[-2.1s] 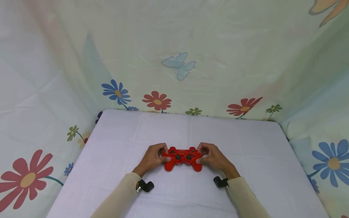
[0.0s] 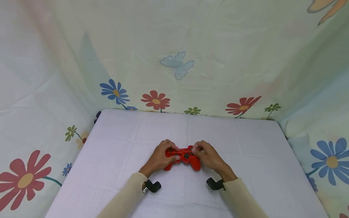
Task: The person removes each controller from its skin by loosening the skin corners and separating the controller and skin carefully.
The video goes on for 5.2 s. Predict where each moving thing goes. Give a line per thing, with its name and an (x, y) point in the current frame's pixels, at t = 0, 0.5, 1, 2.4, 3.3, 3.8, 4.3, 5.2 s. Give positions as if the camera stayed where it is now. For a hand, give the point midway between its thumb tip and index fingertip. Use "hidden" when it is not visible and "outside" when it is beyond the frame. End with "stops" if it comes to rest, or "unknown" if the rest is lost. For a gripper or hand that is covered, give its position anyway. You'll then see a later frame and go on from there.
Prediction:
left hand: (188, 154) (188, 156) (187, 156) (186, 159) (186, 160) (185, 160) (186, 162) (183, 161)
right hand: (200, 151) (200, 155) (198, 157) (196, 159) (185, 160) stops

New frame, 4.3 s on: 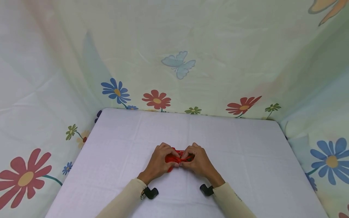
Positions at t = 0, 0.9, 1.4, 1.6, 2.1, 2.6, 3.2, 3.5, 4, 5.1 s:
red silicone controller skin: (179, 160) (179, 160) (180, 161) (181, 159) (183, 159) (183, 159) (183, 160) (184, 160) (183, 159) (185, 157)
right hand: (189, 162) (187, 162) (189, 164) (189, 162) (197, 158) (198, 159) (198, 164) (197, 163) (196, 154) (194, 159)

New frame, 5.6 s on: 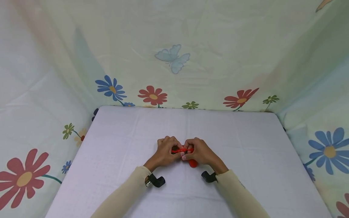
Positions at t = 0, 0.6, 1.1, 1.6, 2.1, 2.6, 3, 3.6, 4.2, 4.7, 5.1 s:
left hand: (191, 152) (189, 156) (190, 156) (187, 154) (174, 151) (175, 151) (174, 153) (174, 157) (174, 152) (174, 155) (174, 157)
right hand: (192, 155) (192, 156) (193, 158) (194, 156) (199, 156) (201, 156) (201, 157) (200, 159) (201, 154) (201, 157) (201, 158)

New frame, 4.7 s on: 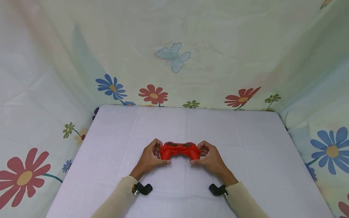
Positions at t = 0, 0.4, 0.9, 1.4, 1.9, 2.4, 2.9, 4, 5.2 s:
right hand: (201, 156) (202, 158) (202, 156) (202, 155) (203, 155) (203, 156) (203, 156) (204, 151) (205, 149)

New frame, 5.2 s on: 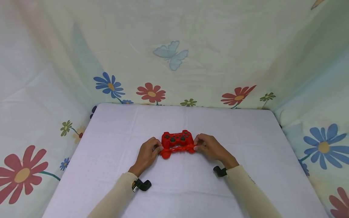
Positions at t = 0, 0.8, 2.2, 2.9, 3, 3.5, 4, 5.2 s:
left hand: (171, 148) (170, 151) (174, 152) (174, 145) (174, 143) (180, 134) (189, 133) (192, 137)
right hand: (202, 146) (171, 139) (170, 137) (180, 131) (183, 131) (193, 134) (199, 142) (200, 146)

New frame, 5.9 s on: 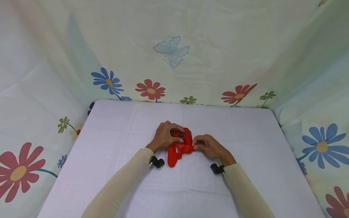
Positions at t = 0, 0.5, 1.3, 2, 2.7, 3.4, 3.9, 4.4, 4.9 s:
red silicone controller skin: (180, 150) (180, 152) (179, 153) (187, 152) (189, 153) (184, 157) (182, 156) (185, 156) (187, 154)
left hand: (192, 136) (192, 135) (186, 146) (198, 154) (199, 158) (186, 157) (176, 158) (182, 159) (182, 157)
right hand: (201, 148) (201, 151) (199, 150) (199, 149) (200, 147) (205, 146) (205, 149) (206, 149) (210, 148)

